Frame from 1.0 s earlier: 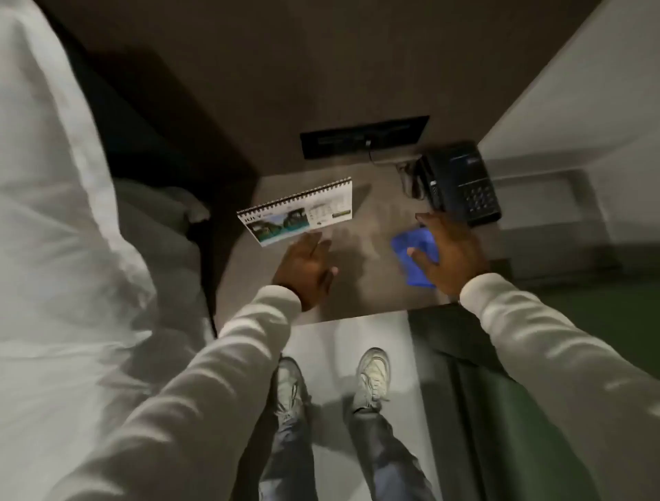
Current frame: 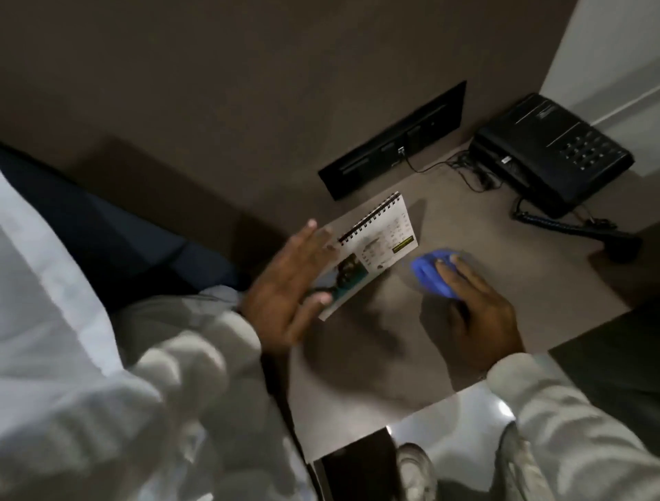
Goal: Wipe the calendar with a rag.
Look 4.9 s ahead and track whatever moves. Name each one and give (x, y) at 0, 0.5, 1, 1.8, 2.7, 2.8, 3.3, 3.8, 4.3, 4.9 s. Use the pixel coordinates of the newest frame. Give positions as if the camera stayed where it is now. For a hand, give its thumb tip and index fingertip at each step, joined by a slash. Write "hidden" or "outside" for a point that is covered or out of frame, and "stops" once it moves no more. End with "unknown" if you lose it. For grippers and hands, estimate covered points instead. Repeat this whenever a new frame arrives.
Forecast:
blue rag: (437, 273) (379, 280) (365, 282) (387, 261) (358, 289) (367, 285) (351, 306) (389, 273) (390, 251) (393, 264)
spiral-bound desk calendar: (362, 254) (349, 284) (354, 290) (361, 289) (363, 289) (360, 288) (361, 287) (360, 286) (356, 285) (349, 285)
left hand: (327, 290)/(331, 243) (334, 287)/(348, 222) stops
right hand: (450, 299)/(441, 265) (386, 282)/(392, 252) (356, 282)/(365, 252) (375, 268)/(385, 236) (346, 309)/(336, 275) (361, 298)/(354, 268) (336, 307)/(350, 277) (373, 277)/(383, 242) (384, 255)/(392, 220) (392, 269)/(400, 233)

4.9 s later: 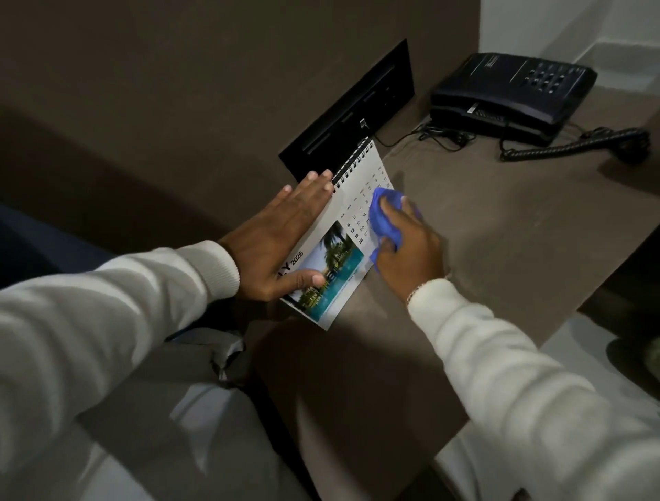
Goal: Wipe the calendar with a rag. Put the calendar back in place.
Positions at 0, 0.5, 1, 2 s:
blue rag: (388, 217) (323, 334) (475, 225) (509, 210)
spiral-bound desk calendar: (339, 236) (345, 229) (348, 228) (319, 214)
left hand: (325, 273)/(327, 185) (329, 272)/(331, 184) (321, 275)/(324, 190) (228, 254)/(267, 248)
right hand: (389, 239)/(387, 194) (342, 360)/(307, 338) (467, 272)/(437, 257) (389, 159)/(369, 130)

